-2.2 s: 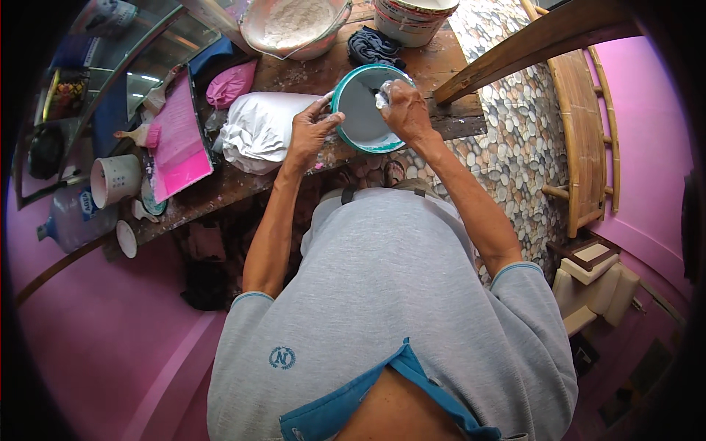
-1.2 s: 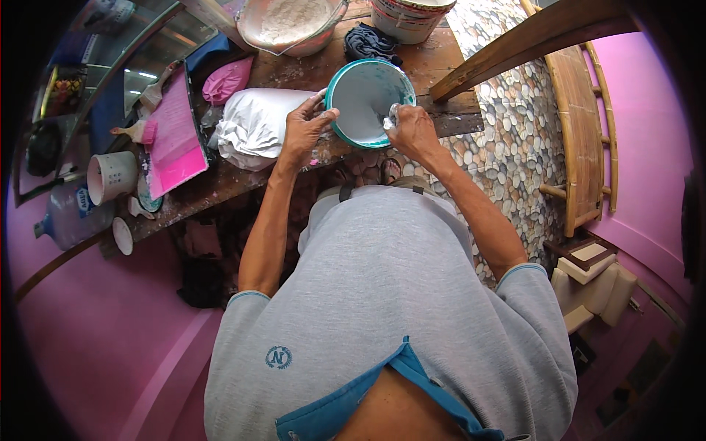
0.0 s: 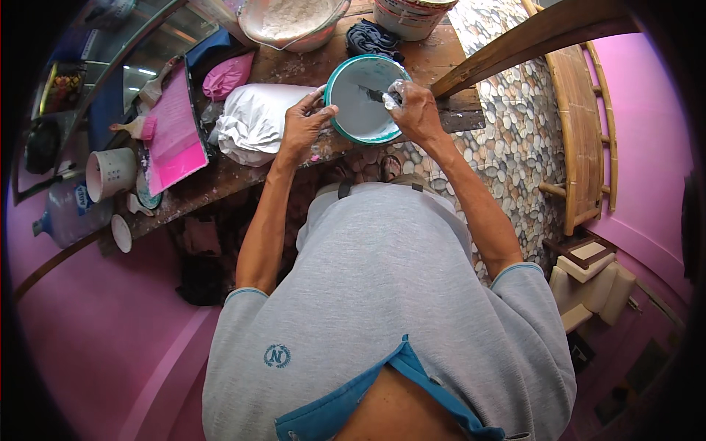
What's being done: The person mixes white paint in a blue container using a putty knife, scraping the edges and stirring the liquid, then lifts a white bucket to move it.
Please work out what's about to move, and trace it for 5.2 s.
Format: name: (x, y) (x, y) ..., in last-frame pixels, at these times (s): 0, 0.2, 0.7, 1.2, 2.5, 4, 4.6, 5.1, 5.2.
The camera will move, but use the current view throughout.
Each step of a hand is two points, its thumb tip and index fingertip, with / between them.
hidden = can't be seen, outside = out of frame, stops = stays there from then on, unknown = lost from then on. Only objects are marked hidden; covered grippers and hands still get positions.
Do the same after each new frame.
putty knife with black handle: (383, 98) (394, 108) (408, 131) (412, 124) (418, 74) (378, 75) (390, 101) (372, 114) (366, 99)
left hand: (336, 109)/(331, 89) (338, 109)/(333, 90) (344, 108)/(339, 88) (343, 109)/(337, 90) (343, 106)/(338, 87) (317, 106)/(318, 91) (324, 113)/(323, 96) (340, 114)/(336, 94) (339, 113)/(336, 94)
right hand: (389, 102)/(392, 95) (406, 115)/(408, 106) (428, 141)/(426, 125) (431, 131)/(426, 117) (452, 84)/(448, 75) (389, 75)/(391, 67) (402, 104)/(401, 99) (383, 114)/(383, 109) (378, 100)/(379, 96)

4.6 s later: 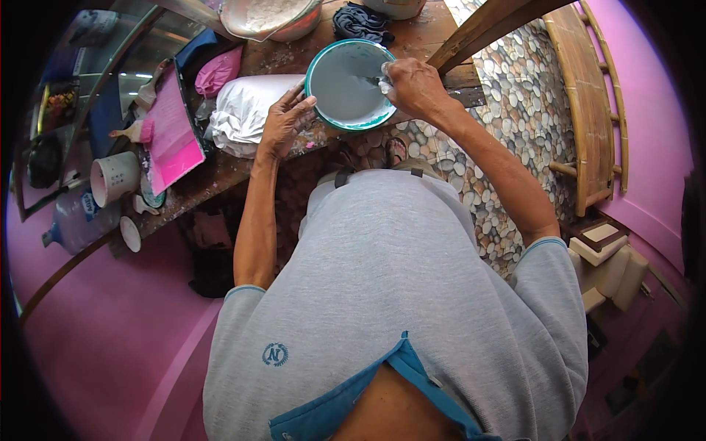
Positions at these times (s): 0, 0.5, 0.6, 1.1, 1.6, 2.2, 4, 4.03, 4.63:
putty knife with black handle: (376, 82) (359, 96) (352, 81) (359, 94) (369, 98) (357, 91) stops
teal paint container: (351, 85) (361, 85) (362, 85) (365, 82) (362, 79) (364, 81) (358, 84) (358, 84) (365, 83)
left hand: (310, 100)/(309, 82) (325, 99)/(321, 80) (324, 99)/(321, 80) (331, 98)/(326, 78) (328, 95)/(326, 79) (331, 94)/(327, 76) (320, 100)/(316, 81) (321, 100)/(317, 81) (329, 98)/(324, 78)
right hand: (389, 83)/(388, 78) (371, 95)/(370, 90) (364, 81)/(365, 77) (369, 94)/(373, 88) (375, 98)/(381, 90) (370, 93)/(374, 85) stops

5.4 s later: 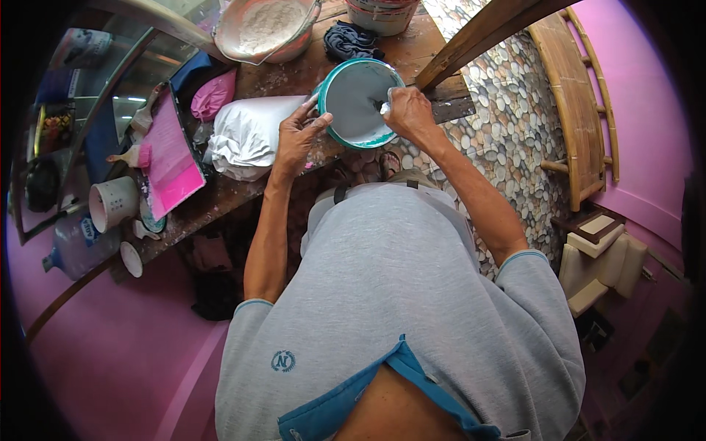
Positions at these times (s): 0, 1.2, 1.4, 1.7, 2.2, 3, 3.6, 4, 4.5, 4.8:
putty knife with black handle: (379, 107) (377, 99) (382, 115) (384, 111) (390, 110) (386, 104) (387, 102) (386, 92) (392, 98) (390, 92)
teal paint container: (361, 104) (347, 100) (348, 101) (347, 101) (348, 97) (346, 89) stops
left hand: (329, 116)/(323, 97) (319, 126)/(313, 120) (320, 127)/(316, 123) (321, 127)/(319, 124) (326, 123)/(327, 115) stops
right hand: (388, 107)/(393, 101) (398, 118)/(400, 104) (414, 141)/(417, 127) (413, 138)/(417, 127) (410, 137)/(413, 126) (413, 131)/(412, 121) (410, 129)/(413, 123) (410, 123)/(413, 115) (414, 120)/(416, 109) (414, 113)/(412, 95)

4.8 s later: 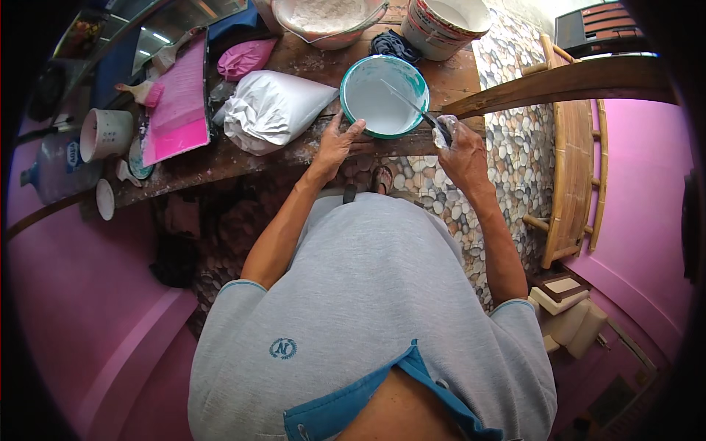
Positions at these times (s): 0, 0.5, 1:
left hand: (363, 123)/(352, 111) (362, 121)/(355, 111) (353, 125)/(336, 116)
right hand: (440, 140)/(443, 123) (450, 147)/(452, 130) (433, 150)/(437, 139)

